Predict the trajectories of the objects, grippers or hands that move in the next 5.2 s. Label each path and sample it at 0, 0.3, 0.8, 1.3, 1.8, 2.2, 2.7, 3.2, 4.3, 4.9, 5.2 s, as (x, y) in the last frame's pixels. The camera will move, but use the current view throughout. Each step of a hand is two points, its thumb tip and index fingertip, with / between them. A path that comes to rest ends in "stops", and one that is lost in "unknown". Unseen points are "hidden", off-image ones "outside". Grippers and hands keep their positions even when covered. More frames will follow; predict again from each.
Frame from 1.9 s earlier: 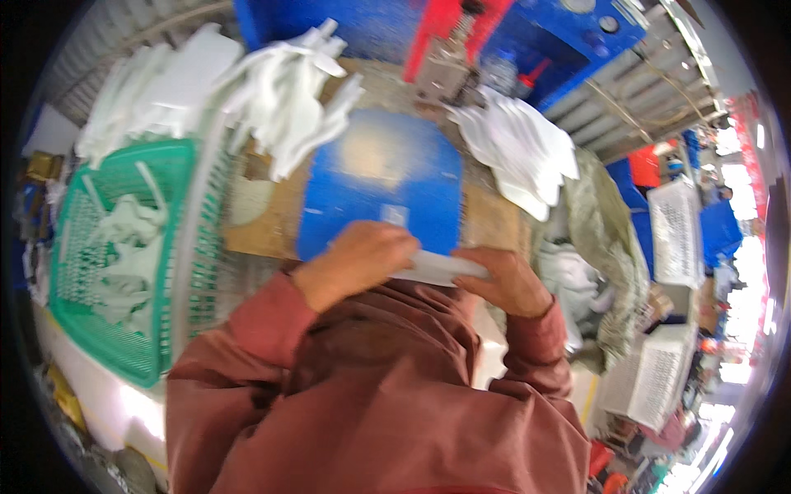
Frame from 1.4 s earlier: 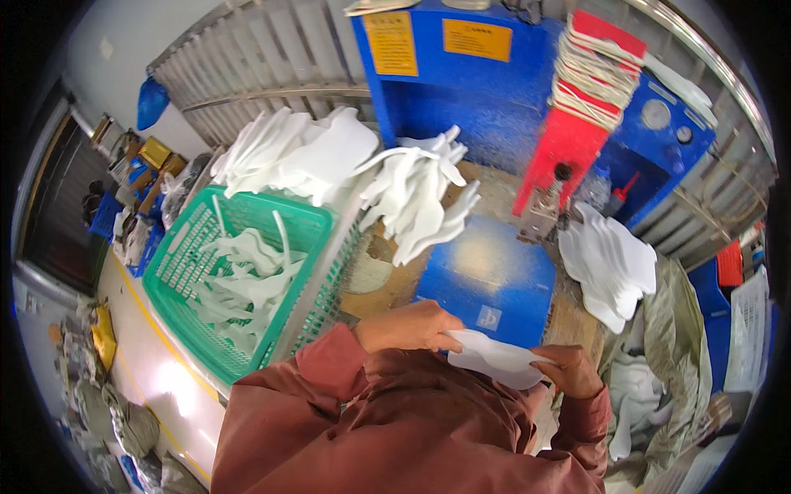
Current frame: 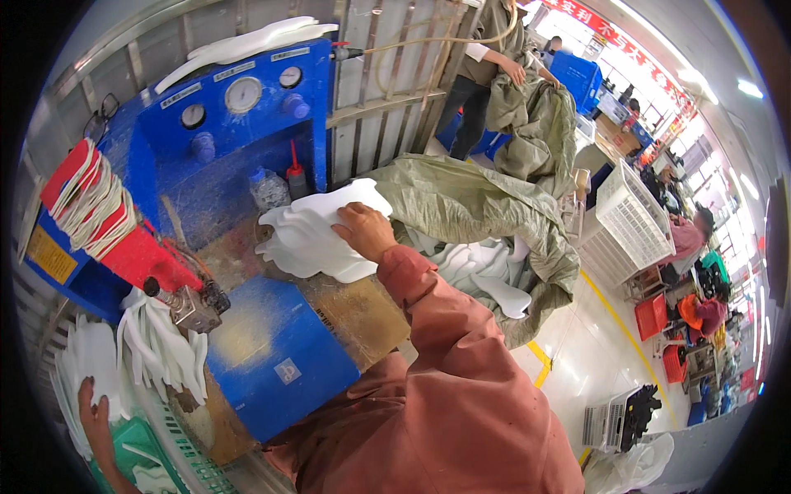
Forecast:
wide white foam collar pad: (331, 212) (348, 181) (289, 345) (263, 395) (218, 397) (228, 364) (242, 333) (244, 344) (308, 328) (272, 382) (304, 383)
left hand: (99, 401)/(86, 380) (152, 404)/(142, 370) (294, 374)/(295, 366) (249, 422)/(236, 402) (196, 419)/(179, 398) (199, 385)/(188, 362) (205, 355)/(199, 337) (206, 365)/(198, 345) (268, 348)/(262, 329) (242, 413)/(246, 414) (265, 408)/(265, 404)
right hand: (340, 228)/(341, 213) (378, 208)/(369, 187) (341, 382)/(312, 375) (282, 347)/(273, 338) (237, 347)/(238, 350) (254, 315)/(246, 307) (269, 281)/(260, 280) (274, 289)/(263, 285) (355, 284)/(348, 285) (305, 335)/(295, 333) (332, 350)/(344, 350)

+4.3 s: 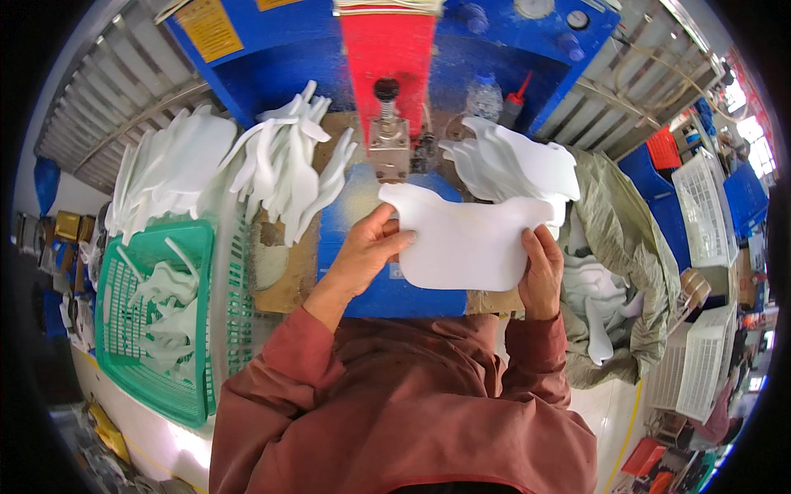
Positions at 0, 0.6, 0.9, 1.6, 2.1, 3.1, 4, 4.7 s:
wide white foam collar pad: (463, 243) (386, 269) (406, 287) stops
narrow curved white foam strip: hidden hidden hidden (260, 131) (265, 117) (272, 211) (411, 344) (404, 286)
left hand: (414, 237)/(418, 215) (334, 279)/(335, 282) (352, 287)/(353, 283) (241, 149)/(239, 142) (233, 135)/(230, 134) (246, 218)/(250, 215) (352, 326)/(366, 310) (343, 277)/(345, 263)
right hand: (528, 234)/(522, 230) (450, 247)/(441, 239) (453, 275)/(462, 283) (473, 285)/(475, 284) (467, 294)/(468, 286) (412, 318)/(417, 301) (421, 374)/(421, 334) (410, 314)/(392, 282)

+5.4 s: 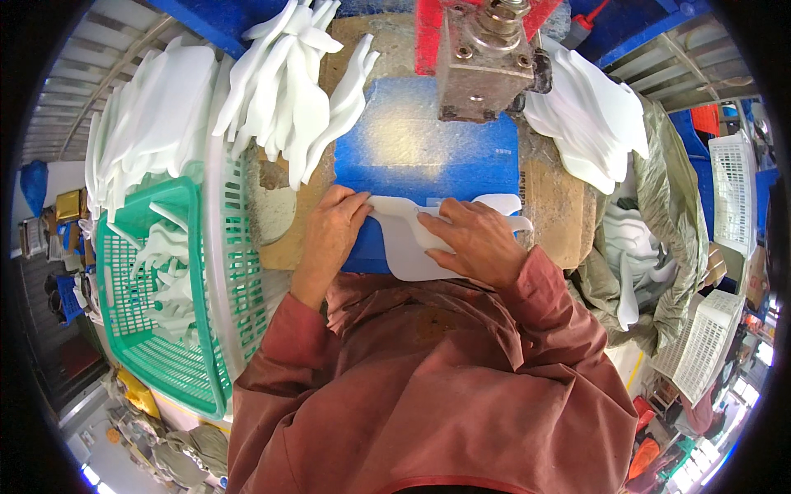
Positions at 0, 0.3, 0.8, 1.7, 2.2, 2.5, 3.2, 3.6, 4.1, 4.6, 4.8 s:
wide white foam collar pad: (430, 242) (430, 242) (430, 242) (450, 244) (450, 243) (448, 242) (439, 239) (437, 239) (437, 238) (442, 233) (455, 225)
narrow curved white foam strip: (436, 230) (437, 227) (435, 222) (448, 223) (445, 222) (444, 222) (434, 216) (433, 216) (434, 216) (437, 214) (447, 207)
left hand: (367, 207)/(366, 194) (370, 204)/(365, 195) (368, 200)/(361, 195) (413, 219)/(413, 202) (414, 220)/(412, 202) (414, 221)/(412, 203) (473, 233)/(481, 209) (471, 234)/(480, 210) (472, 233)/(479, 207) (477, 226)/(483, 208) (481, 217)/(485, 201)
right hand: (435, 253)/(423, 219) (436, 249)/(425, 217) (437, 237)/(431, 218) (504, 217)/(506, 203) (496, 202)/(498, 192) (494, 203)/(495, 193) (512, 206)/(514, 195) (514, 206)/(513, 205) (511, 198)/(515, 196) (517, 196)/(522, 198) (525, 187)/(521, 186)

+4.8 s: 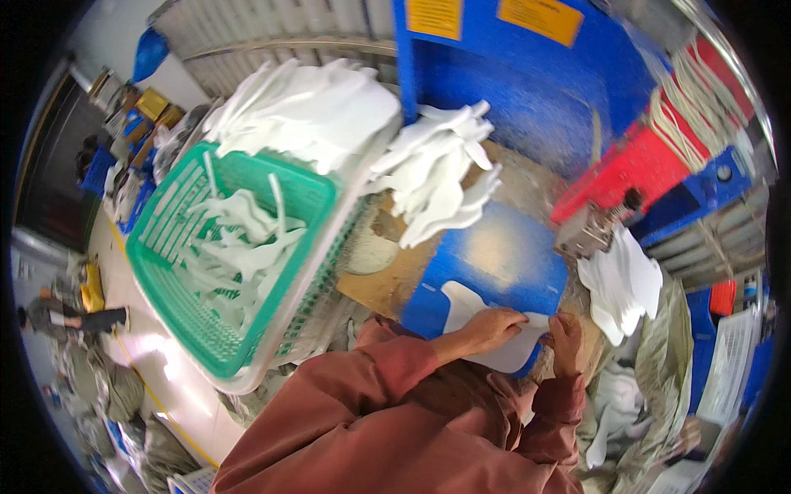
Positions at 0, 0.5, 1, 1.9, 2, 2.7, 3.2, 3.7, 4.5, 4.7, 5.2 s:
wide white foam collar pad: (492, 332) (509, 328) (512, 336) (312, 72) (320, 73) (348, 106) stops
narrow curved white foam strip: (492, 316) (508, 309) (520, 323) (305, 60) (311, 61) (333, 95) stops
green plastic basket: (230, 253) (230, 253) (230, 253) (230, 253) (230, 253) (230, 253) (230, 253) (227, 257) (221, 254) (218, 255) (196, 263)
left hand: (518, 331)/(525, 321) (526, 325)/(536, 298) (475, 324)/(471, 306) (272, 75)/(272, 71) (280, 74)/(280, 70) (231, 116)/(220, 96) (156, 285)/(156, 289) (168, 279)/(167, 275) (148, 267)/(148, 264) (141, 254)/(141, 254) (102, 234)/(103, 227)
right hand: (556, 321)/(552, 321) (558, 323)/(557, 313) (576, 322)/(575, 307) (540, 330)/(536, 320) (538, 331)/(534, 321) (522, 331)/(516, 320) (357, 300)/(354, 277) (316, 263)/(338, 238) (314, 266)/(336, 243) (309, 258)/(316, 250) (267, 252)/(265, 267)

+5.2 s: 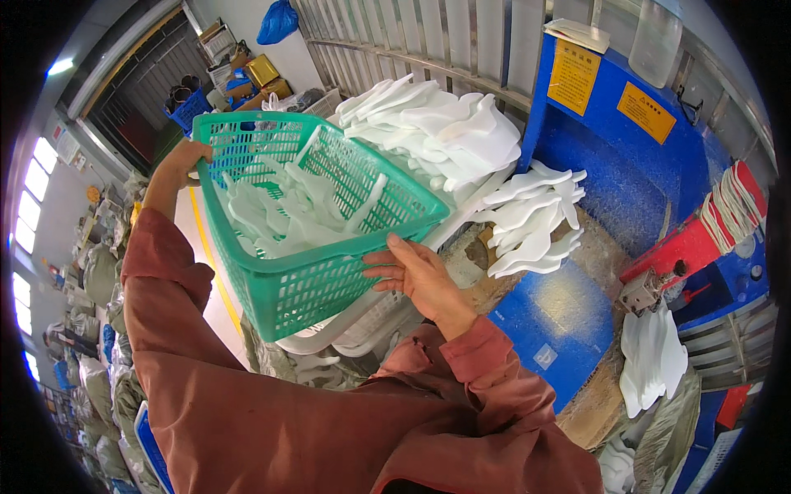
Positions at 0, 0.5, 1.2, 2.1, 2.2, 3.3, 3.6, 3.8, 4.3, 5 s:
green plastic basket: (307, 222) (252, 243) (261, 280) (290, 291) (290, 291) (283, 318) (265, 332) (263, 334) (191, 397) (295, 363)
left hand: (208, 160)/(210, 154) (123, 226)/(129, 226) (134, 289)/(143, 289) (147, 295)/(153, 281) (145, 295)/(150, 277) (154, 344)/(152, 329) (149, 322)/(153, 311) (147, 335)/(151, 325) (140, 440)/(138, 426) (234, 391)/(230, 380)
right hand: (393, 235)/(378, 248) (315, 306)/(304, 290) (344, 335)/(328, 336) (415, 371)/(410, 323) (419, 377)/(416, 329) (384, 387)/(372, 348) (364, 351)/(352, 318) (354, 348)/(341, 316) (268, 440)/(257, 409) (363, 432)/(368, 427)

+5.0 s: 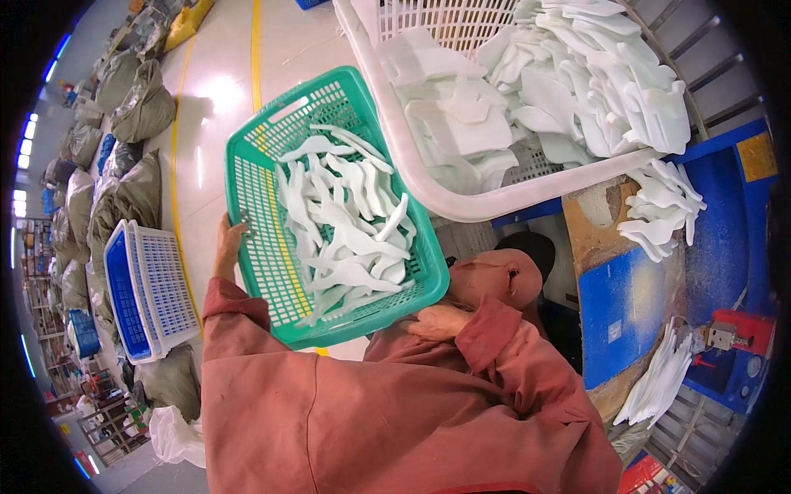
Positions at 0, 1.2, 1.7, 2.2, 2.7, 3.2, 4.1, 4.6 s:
bunch of white foam strips: (377, 210) (377, 210) (377, 210) (369, 179) (372, 180) (376, 177) (371, 175) (346, 189)
left hand: (243, 226)/(242, 211) (383, 222)/(376, 210) (366, 192)/(341, 181) (381, 186)/(358, 194) (375, 187)/(381, 197) (388, 190)/(378, 192) (387, 196)/(382, 191) (353, 198)/(351, 191)
right hand: (402, 328)/(403, 320) (440, 297)/(438, 293) (450, 290)/(446, 290) (452, 289)/(449, 286) (452, 288)/(450, 283) (453, 285)/(451, 284) (454, 282)/(451, 280) (458, 279)/(451, 277)

